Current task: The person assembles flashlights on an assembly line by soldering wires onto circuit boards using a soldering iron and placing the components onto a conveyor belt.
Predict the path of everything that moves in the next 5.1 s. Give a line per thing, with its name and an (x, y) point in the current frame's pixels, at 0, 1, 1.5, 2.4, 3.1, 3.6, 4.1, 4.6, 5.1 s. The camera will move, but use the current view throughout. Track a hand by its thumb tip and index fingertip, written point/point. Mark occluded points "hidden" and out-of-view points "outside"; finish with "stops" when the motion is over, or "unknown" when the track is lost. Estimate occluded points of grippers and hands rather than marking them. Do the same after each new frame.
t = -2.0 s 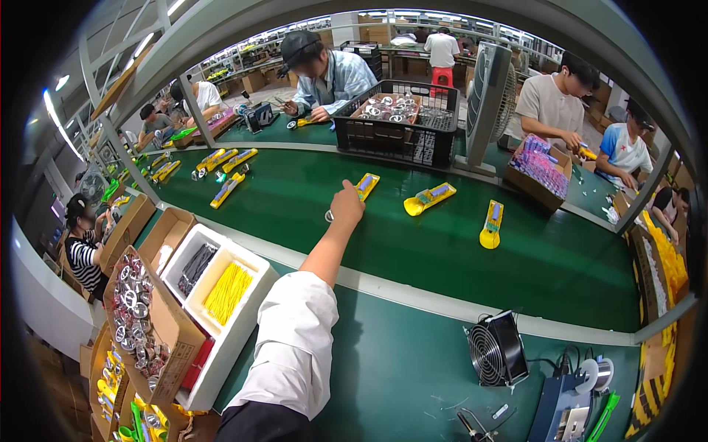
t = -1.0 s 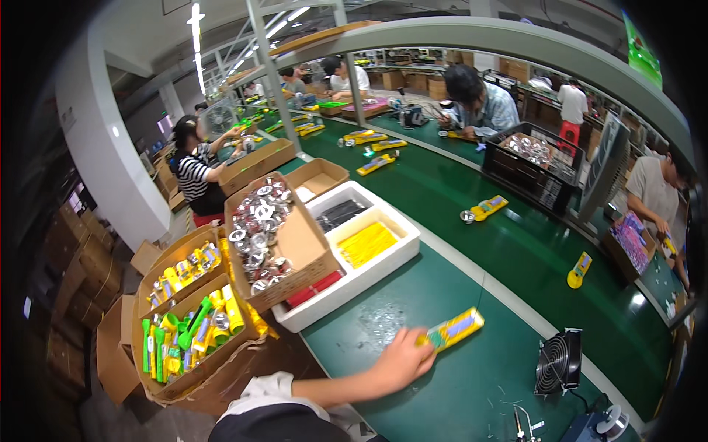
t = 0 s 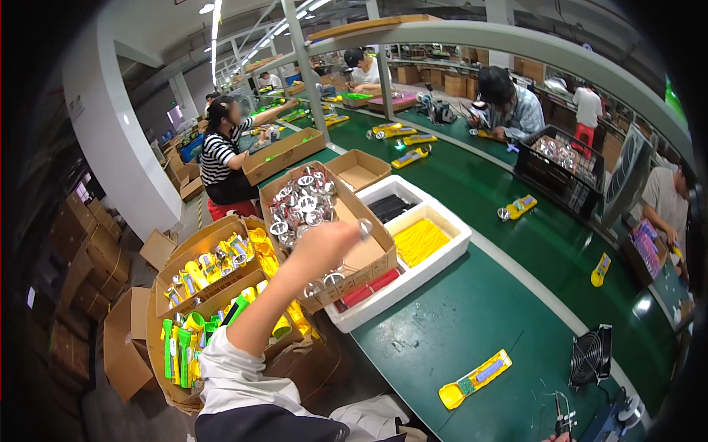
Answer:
soldering iron: (562, 423) outside outside outside (499, 441) (498, 439) (490, 433) (486, 432) (484, 434)
silver reflector with wires: (363, 229) (419, 357) hidden hidden hidden hidden hidden hidden hidden
left hand: (359, 241)/(357, 237) (438, 357)/(434, 353) (440, 369)/(439, 369) (447, 400)/(445, 397) (446, 402)/(446, 397) (445, 395)/(446, 392) (448, 391)/(448, 390) stops
right hand: (564, 431)/(566, 436) outside outside outside (510, 436)/outside (509, 435)/outside (498, 429)/(498, 437) (491, 430)/(494, 436) (489, 430)/(494, 438)

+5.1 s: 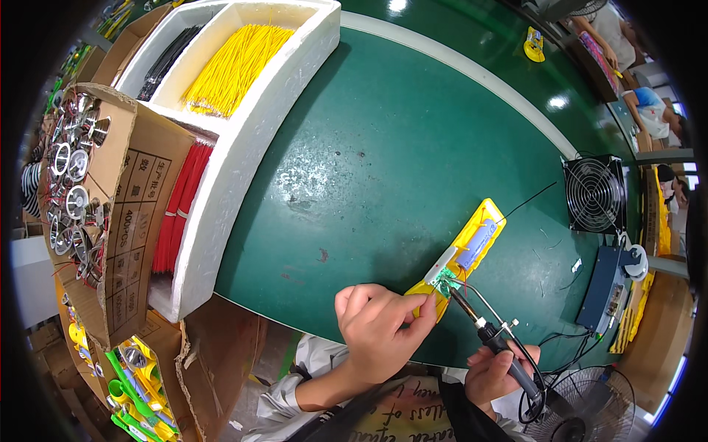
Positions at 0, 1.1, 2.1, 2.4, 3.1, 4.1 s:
soldering iron: (499, 349) (545, 336) (558, 326) (562, 326) (512, 341) (511, 338)
left hand: (421, 298)/(421, 301) (406, 290)/(406, 285) (385, 301)/(384, 302) (404, 301)/(403, 300) (412, 311)/(415, 307) unknown
right hand: (509, 355)/(510, 344) (554, 332)/(550, 331) (563, 319)/(560, 322) (569, 325)/(566, 328) (519, 332)/(521, 336) (520, 334)/(521, 335)

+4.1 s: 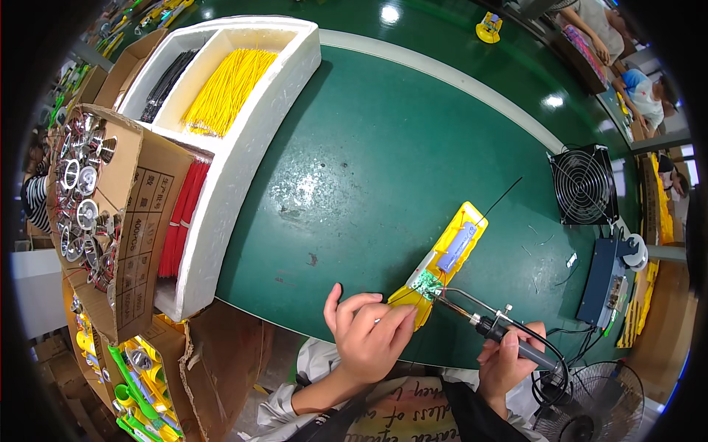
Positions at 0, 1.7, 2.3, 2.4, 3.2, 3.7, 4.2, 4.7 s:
yellow flashlight body with circuit board: (441, 264) outside outside stops
yellow flashlight body with circuit board: (489, 28) (489, 28) (475, 24) (476, 27) (438, 288) stops
soldering iron: (503, 336) (548, 274) (560, 273) (562, 274) (578, 277) (562, 321) (566, 316) (563, 321)
silver reflector with wires: hidden hidden hidden hidden hidden hidden (294, 328) (331, 282)
right hand: (512, 332)/(515, 333) (566, 303)/(559, 305) (574, 303)/(566, 306) (575, 304)/(567, 307) (591, 309)/(581, 307) (571, 318)/(567, 321) (572, 313)/(569, 313) (572, 319)/(568, 320)

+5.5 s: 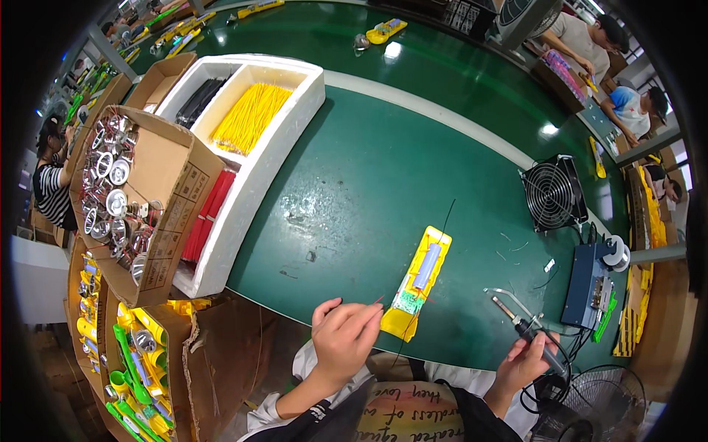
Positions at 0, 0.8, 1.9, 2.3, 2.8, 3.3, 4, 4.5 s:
soldering iron: (532, 337) (476, 356) (471, 356) (498, 355) (524, 333) (534, 325) (534, 326) (529, 331)
left hand: (375, 313)/(377, 307) (395, 325)/(392, 326) (394, 324)/(392, 324) (389, 323)/(386, 322) (369, 306)/(371, 305) (365, 321)/(365, 314) (389, 330)/(380, 315) (386, 317)/(384, 314)
right hand: (542, 333)/(538, 339) (480, 353)/(484, 349) (480, 356)/(485, 353) (507, 352)/(506, 351) (536, 334)/(531, 336) (541, 321)/(538, 325) (542, 322)/(540, 324) (538, 329)/(535, 332)

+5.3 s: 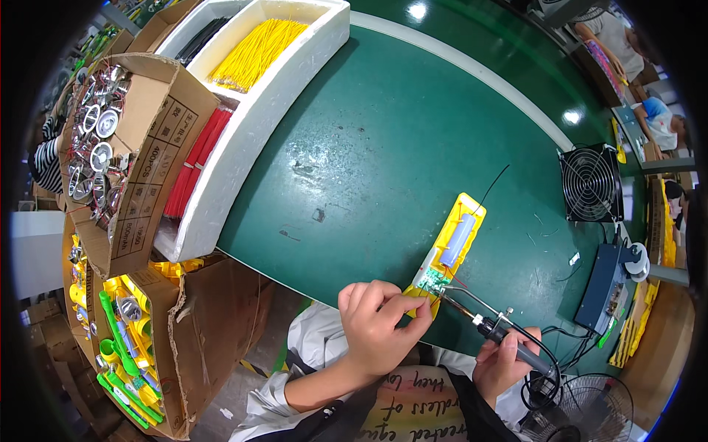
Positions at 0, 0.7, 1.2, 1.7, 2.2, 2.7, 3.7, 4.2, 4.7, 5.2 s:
yellow flashlight body with circuit board: (447, 254) (447, 254) (447, 254) (447, 254) (447, 254) (447, 254) (448, 256) (452, 14) outside outside
soldering iron: (504, 338) (505, 339) (508, 339) (509, 338) (512, 335) (515, 340) (550, 326) (552, 280) hidden hidden
silver reflector with wires: hidden hidden hidden hidden hidden hidden hidden (398, 34) (409, 20) outside
left hand: (418, 304)/(417, 302) (419, 304)/(417, 302) (419, 305)/(417, 303) (418, 304)/(416, 302) (418, 304)/(417, 303) (417, 304)/(415, 301) (433, 295)/(410, 263) (446, 29)/(435, 11) (464, 21)/outside (110, 313)/(97, 307)
right hand: (512, 333)/(513, 334) (514, 331)/(514, 336) (519, 332)/(522, 335) (516, 330)/(520, 335) (519, 326)/(525, 331) (524, 330)/(528, 337) (559, 318)/(553, 320) (565, 306)/(560, 310) (569, 277)/(573, 269) (570, 257)/(572, 250)

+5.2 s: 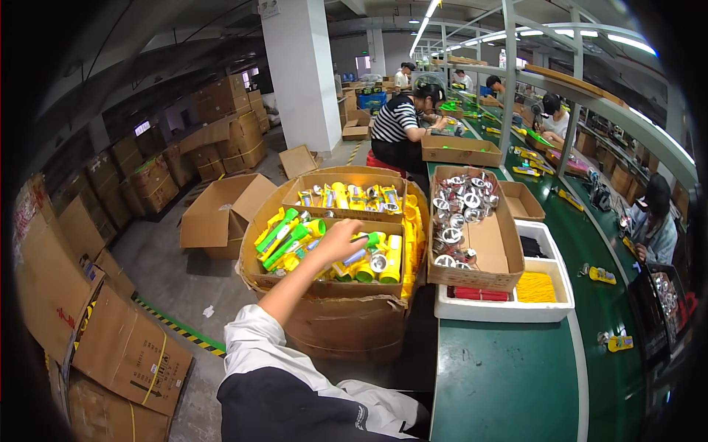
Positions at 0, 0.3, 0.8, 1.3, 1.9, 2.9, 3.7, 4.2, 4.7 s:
green flashlight shell with black panel: (356, 244) (359, 243) (352, 230) (335, 241) stops
yellow flashlight body with reflector: (354, 260) (354, 260) (354, 260) (357, 257) (386, 259) (470, 414) stops
left hand: (365, 240)/(362, 226) (359, 254)/(350, 242) (352, 235)/(345, 234) (356, 251)/(347, 239) (371, 274)/(377, 249) (469, 398)/(488, 410) (484, 409)/(497, 411) (499, 416)/(517, 412) (498, 399)/(513, 390)

